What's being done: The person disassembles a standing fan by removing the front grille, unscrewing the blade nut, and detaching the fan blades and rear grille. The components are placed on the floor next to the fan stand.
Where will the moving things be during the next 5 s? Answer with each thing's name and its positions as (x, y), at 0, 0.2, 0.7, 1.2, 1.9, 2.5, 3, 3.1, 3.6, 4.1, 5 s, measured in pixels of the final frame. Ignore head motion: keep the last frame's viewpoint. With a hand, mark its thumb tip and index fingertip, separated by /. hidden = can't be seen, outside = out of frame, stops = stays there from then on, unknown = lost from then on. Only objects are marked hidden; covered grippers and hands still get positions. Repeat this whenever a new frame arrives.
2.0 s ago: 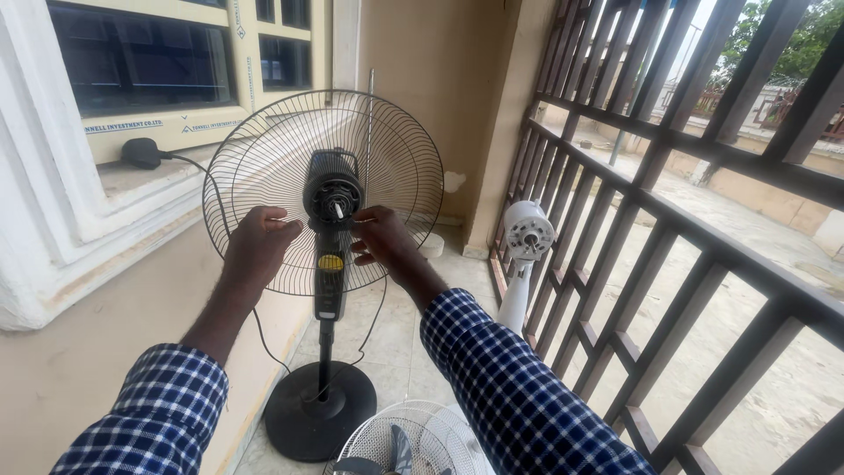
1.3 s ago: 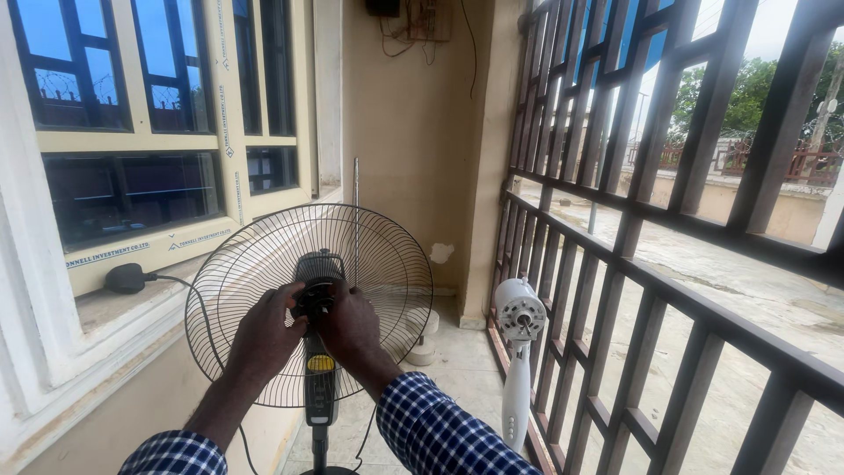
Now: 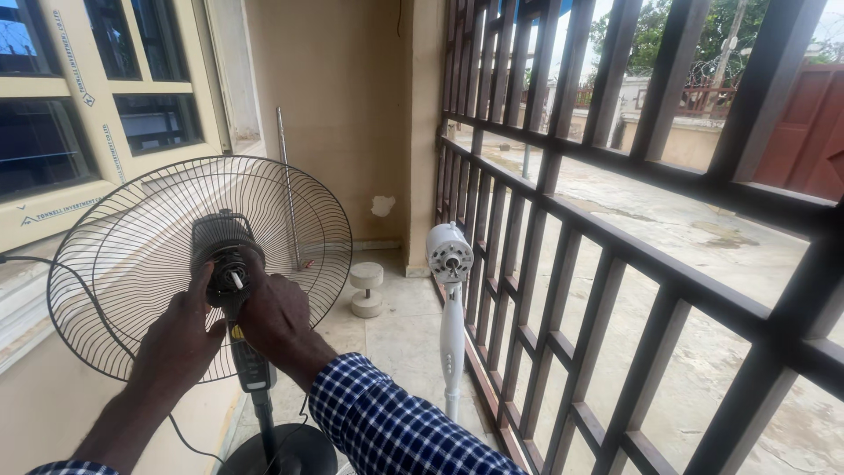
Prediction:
left hand: (228, 323)/(203, 263) (227, 331)/(206, 271) (221, 351)/(211, 290) (218, 342)/(197, 282) (214, 327)/(188, 267) (218, 300)/(213, 261) (231, 300)/(223, 263) (232, 297)/(218, 264) (227, 302)/(215, 274) (173, 207)/(177, 180) (151, 217)/(172, 162)
right hand: (227, 298)/(244, 250) (227, 304)/(241, 253) (217, 306)/(236, 248) (219, 303)/(221, 253) (211, 307)/(229, 262) (241, 297)/(249, 260) (252, 279)/(242, 290) (249, 276)/(237, 286) (241, 262)/(238, 277) (238, 263)/(248, 280) (233, 291)/(251, 264)

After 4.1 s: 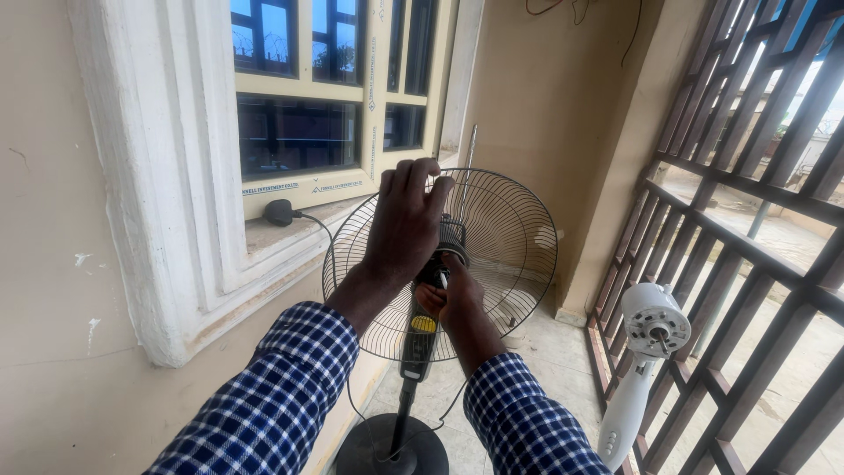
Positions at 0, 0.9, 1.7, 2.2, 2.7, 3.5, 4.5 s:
left hand: (430, 201)/(443, 181) (411, 206)/(441, 166) (405, 203)/(432, 175) (404, 203)/(430, 175) (407, 205)/(432, 178) (413, 200)/(428, 179) (425, 198)/(434, 181)
right hand: (447, 258)/(446, 275) (436, 280)/(455, 261) (429, 266)/(436, 280) (428, 283)/(457, 272) (429, 266)/(465, 271) (430, 266)/(438, 285) (438, 266)/(437, 282)

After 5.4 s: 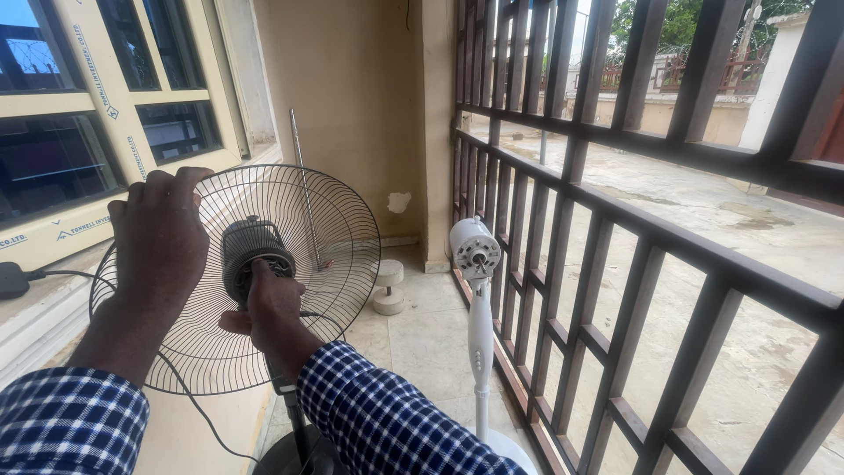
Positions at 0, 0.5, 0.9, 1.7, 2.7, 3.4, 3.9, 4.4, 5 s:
left hand: (195, 198)/(201, 176) (195, 198)/(200, 175) (197, 202)/(204, 177) (200, 203)/(205, 182) (203, 206)/(203, 181) (215, 215)/(204, 182) stops
right hand: (262, 264)/(286, 293) (243, 301)/(267, 252) (250, 270)/(291, 277) (248, 281)/(296, 274) (241, 308)/(270, 260) (244, 277)/(284, 274) (237, 299)/(279, 257) (241, 289)/(291, 269) (249, 274)/(281, 282)

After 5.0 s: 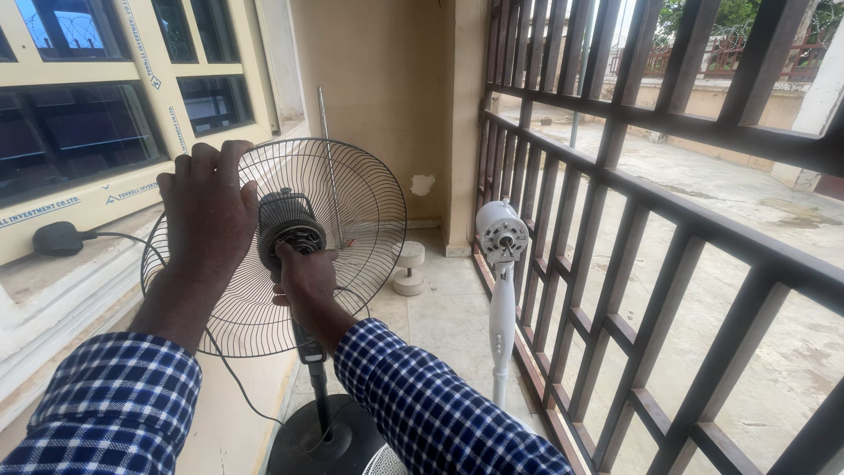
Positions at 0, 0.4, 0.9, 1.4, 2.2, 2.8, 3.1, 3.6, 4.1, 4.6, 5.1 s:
black plastic grille lock nut: (297, 245) (296, 252) (296, 246) (302, 247) (300, 249) (302, 258) (318, 263) (340, 290) (367, 411) outside outside
left hand: (251, 186)/(242, 148) (246, 188)/(240, 149) (248, 188)/(241, 149) (251, 190)/(243, 152) (249, 190)/(240, 153) (250, 195)/(236, 153) (236, 201)/(222, 153) (294, 303)/(286, 282) (355, 411)/(354, 404) outside outside
right hand: (283, 248)/(311, 257) (273, 275)/(323, 245) (270, 262)/(318, 246) (281, 249)/(292, 266) (295, 239)/(286, 264) (286, 280)/(312, 263) (293, 283)/(316, 259) (344, 286)/(328, 288) (371, 402)/(358, 416) outside outside

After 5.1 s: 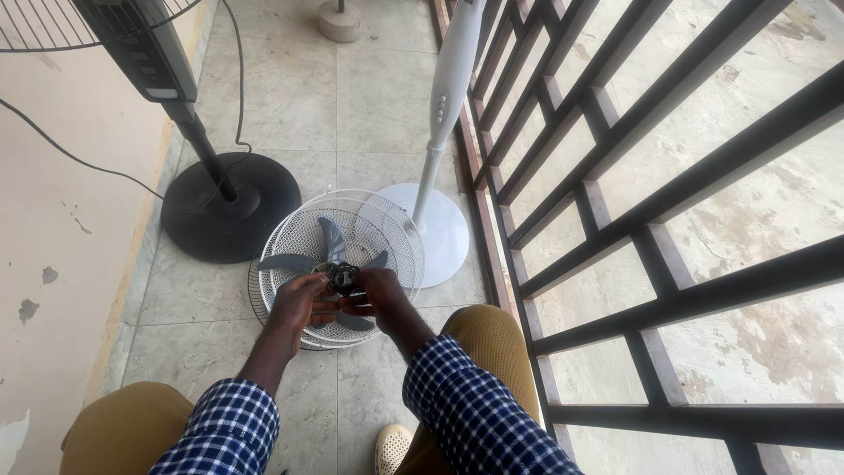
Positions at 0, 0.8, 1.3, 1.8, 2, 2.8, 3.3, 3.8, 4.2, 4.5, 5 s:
black plastic grille lock nut: (342, 278) (342, 256) (340, 243) (361, 241) (361, 241) (361, 241) (361, 241) (361, 241) hidden hidden hidden
left hand: (321, 277)/(327, 275) (319, 265)/(323, 263) (319, 259)/(318, 262) (311, 256)/(313, 259) (294, 255)/(299, 257) (174, 258)/(194, 254) (7, 206)/(62, 178) outside outside unknown
right hand: (355, 274)/(346, 281) (351, 249)/(342, 254) (350, 242)/(340, 250) (347, 238)/(338, 245) (339, 237)/(327, 246) (305, 246)/(294, 251) (241, 185)/(222, 191) outside outside outside outside

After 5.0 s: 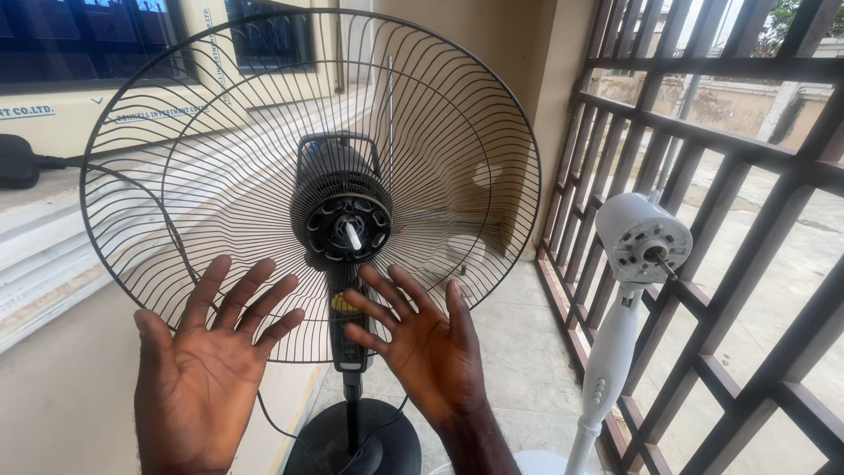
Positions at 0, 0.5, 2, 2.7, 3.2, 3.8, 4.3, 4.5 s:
left hand: (134, 310)/(232, 259) (81, 344)/(225, 268) outside/(154, 283) (191, 355)/(223, 320) (231, 347)/(247, 324) (201, 360)/(185, 349) (208, 348)/(197, 333) (190, 338)/(168, 319)
right hand: (457, 281)/(388, 266) (504, 282)/(421, 253) (764, 273)/(582, 254) (509, 309)/(459, 305) (490, 322)/(456, 310) (473, 318)/(468, 300) (464, 306)/(469, 283) (473, 303)/(470, 290)

